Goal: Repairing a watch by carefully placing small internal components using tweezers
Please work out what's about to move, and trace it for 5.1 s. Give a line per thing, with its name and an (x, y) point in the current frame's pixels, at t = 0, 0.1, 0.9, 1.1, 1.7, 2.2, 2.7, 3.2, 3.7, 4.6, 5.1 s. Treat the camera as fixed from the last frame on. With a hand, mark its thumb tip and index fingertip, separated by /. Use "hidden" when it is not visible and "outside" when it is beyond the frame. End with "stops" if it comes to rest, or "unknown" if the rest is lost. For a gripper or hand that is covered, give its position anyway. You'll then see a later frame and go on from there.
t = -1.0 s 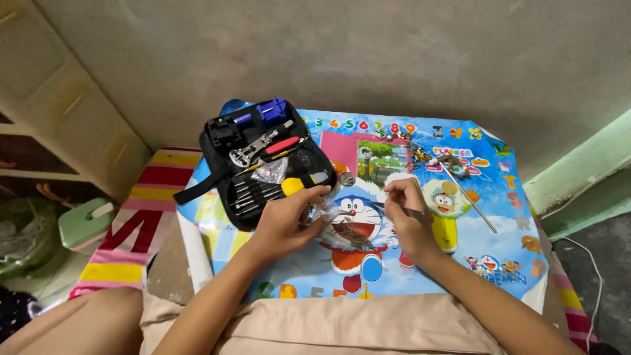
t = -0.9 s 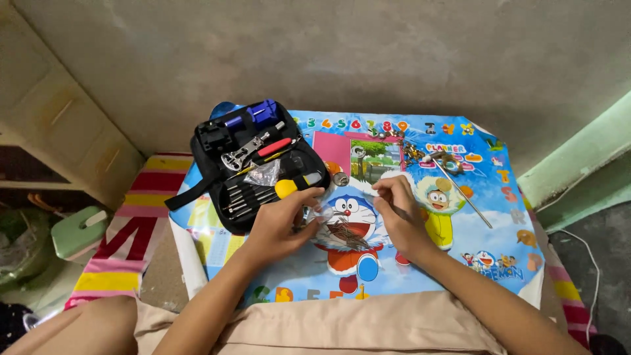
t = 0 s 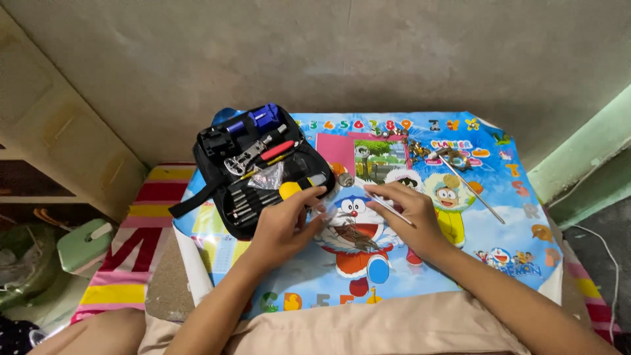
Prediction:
metal tweezers: (390, 209) (393, 212) (381, 219) (380, 223) (384, 222) (389, 215) (396, 215) (388, 216) (388, 217) (405, 237) (389, 239)
left hand: (320, 218)/(324, 191) (321, 219)/(325, 192) (321, 221)/(328, 190) (321, 221)/(329, 191) (326, 223)/(335, 195) (326, 224)/(337, 196) (327, 225)/(338, 198) (327, 225)/(337, 198) (325, 225)/(337, 196) (334, 237)/(345, 206) (335, 240)/(349, 213)
right hand: (370, 202)/(363, 188) (371, 203)/(363, 190) (366, 222)/(364, 194) (366, 224)/(363, 197) (369, 221)/(360, 200) (374, 216)/(364, 198) (375, 217)/(368, 197) (372, 219)/(365, 197) (372, 220)/(364, 197) (377, 240)/(370, 215) (368, 241)/(358, 218)

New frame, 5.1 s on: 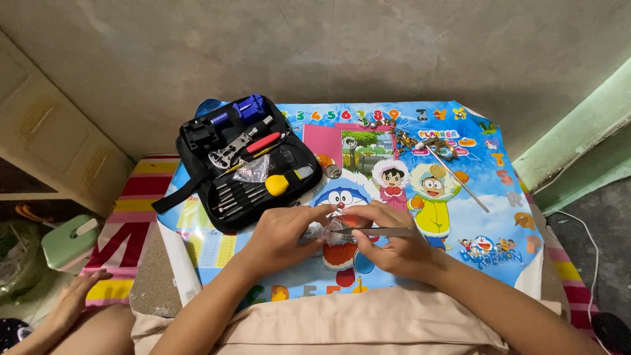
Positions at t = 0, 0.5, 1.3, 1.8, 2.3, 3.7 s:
left hand: (322, 234)/(335, 207) (322, 232)/(334, 204) (320, 234)/(329, 207) (321, 234)/(328, 207) (320, 231)/(328, 202) (335, 240)/(328, 201)
right hand: (355, 234)/(345, 212) (355, 235)/(344, 213) (355, 236)/(344, 213) (351, 236)/(341, 215) (353, 235)/(343, 215) (341, 244)/(339, 234)

